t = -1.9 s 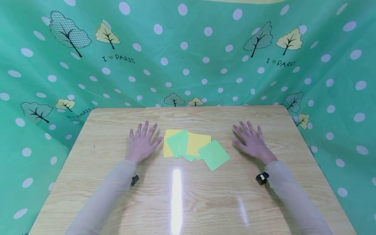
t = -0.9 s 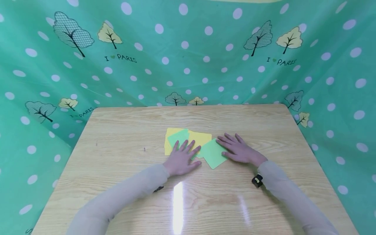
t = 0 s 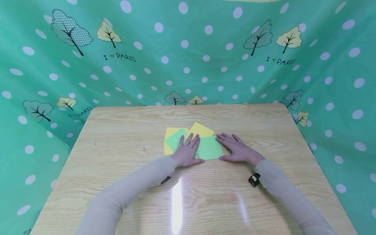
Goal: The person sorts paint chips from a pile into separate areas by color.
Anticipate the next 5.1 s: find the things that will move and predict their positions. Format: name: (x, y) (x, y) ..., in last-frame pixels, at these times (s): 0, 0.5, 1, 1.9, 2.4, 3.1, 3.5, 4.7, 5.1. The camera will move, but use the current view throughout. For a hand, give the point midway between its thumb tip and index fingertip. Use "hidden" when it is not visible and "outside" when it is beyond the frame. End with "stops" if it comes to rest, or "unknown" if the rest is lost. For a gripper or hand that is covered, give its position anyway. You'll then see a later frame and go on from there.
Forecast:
green paint chip: (210, 148) (209, 145) (210, 144) (210, 135) (213, 131) (223, 126) (228, 126) (238, 134) (236, 134)
left hand: (200, 150) (199, 147) (200, 144) (198, 134) (200, 129) (209, 126) (214, 126) (229, 132) (218, 131)
right hand: (216, 148) (217, 146) (216, 145) (217, 139) (222, 134) (231, 128) (236, 128) (249, 135) (242, 136)

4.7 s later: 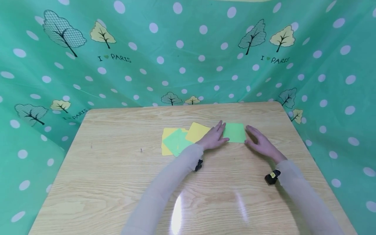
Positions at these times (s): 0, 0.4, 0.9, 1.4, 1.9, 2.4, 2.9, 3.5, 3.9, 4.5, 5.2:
green paint chip: (234, 133) (231, 133) (220, 136) stops
yellow paint chip: (198, 133) (198, 133) (198, 133) (198, 133) (198, 133) (195, 137) (198, 136) (198, 133) (197, 131) (199, 126) (194, 123)
left hand: (226, 131) (215, 130) (200, 129) (191, 132) (188, 135) (193, 136) (194, 135) (194, 132) (195, 132) (191, 127) (187, 124)
right hand: (245, 134) (239, 135) (230, 135) (222, 135) (210, 136) (204, 140) (206, 138) (206, 133) (206, 131) (208, 128) (205, 127)

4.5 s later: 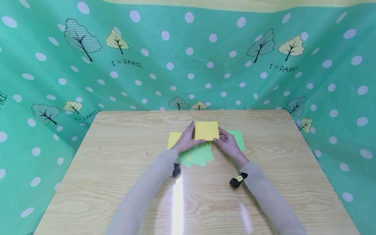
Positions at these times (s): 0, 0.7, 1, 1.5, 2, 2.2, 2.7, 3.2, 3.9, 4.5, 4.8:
yellow paint chip: (207, 131) (202, 127) (197, 128) (187, 129) (171, 130) (164, 131) (147, 136) (134, 140) stops
left hand: (197, 131) (194, 128) (188, 128) (178, 131) (161, 132) (154, 132) (136, 138) (120, 141) (140, 140) (176, 146) (183, 149)
right hand: (215, 133) (211, 132) (206, 133) (196, 134) (181, 134) (174, 135) (159, 140) (172, 147) (196, 146) (208, 145) (209, 145)

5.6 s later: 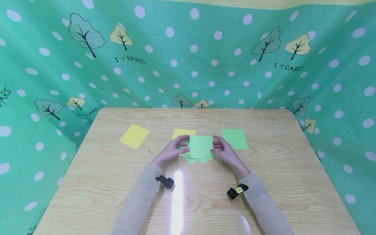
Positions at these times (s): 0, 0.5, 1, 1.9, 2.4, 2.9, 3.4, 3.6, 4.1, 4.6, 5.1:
green paint chip: (201, 148) (202, 141) (201, 139) (212, 137) (221, 137) (231, 137) (240, 138) stops
left hand: (187, 143) (190, 141) (190, 140) (199, 139) (208, 139) (218, 139) (213, 141) (206, 141) (189, 140) (186, 140) (189, 142)
right hand: (211, 143) (211, 142) (211, 142) (222, 140) (231, 139) (243, 140) (252, 141) (251, 142) (250, 143) (235, 144) (219, 145)

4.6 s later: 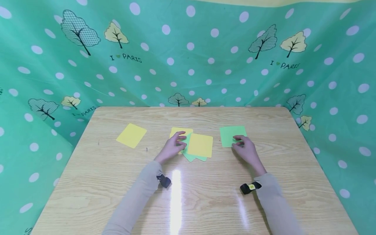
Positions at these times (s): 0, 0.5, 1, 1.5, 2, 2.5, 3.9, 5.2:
yellow paint chip: (200, 146) (201, 146) (199, 143) (195, 143) (192, 145) (190, 144) (178, 137) (140, 133)
left hand: (183, 139) (186, 141) (184, 139) (180, 139) (179, 138) (177, 135) (164, 133) (125, 130)
right hand: (232, 142) (216, 144) (210, 142) (205, 141) (203, 143) (203, 143) (188, 133) (149, 132)

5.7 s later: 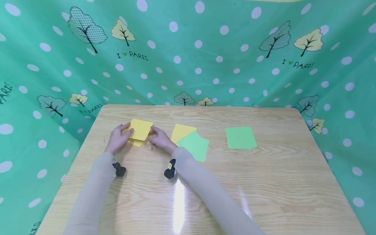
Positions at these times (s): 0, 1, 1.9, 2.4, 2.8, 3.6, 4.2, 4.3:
green paint chips: (194, 145) (194, 145) (194, 145) (194, 147) (196, 147) (200, 147) (204, 143) (205, 142)
left hand: (127, 126) (136, 130) (168, 140) (182, 147) (183, 147) (186, 146) (190, 141) (191, 140)
right hand: (146, 133) (161, 133) (189, 140) (200, 146) (204, 145) (207, 145) (211, 143) (213, 143)

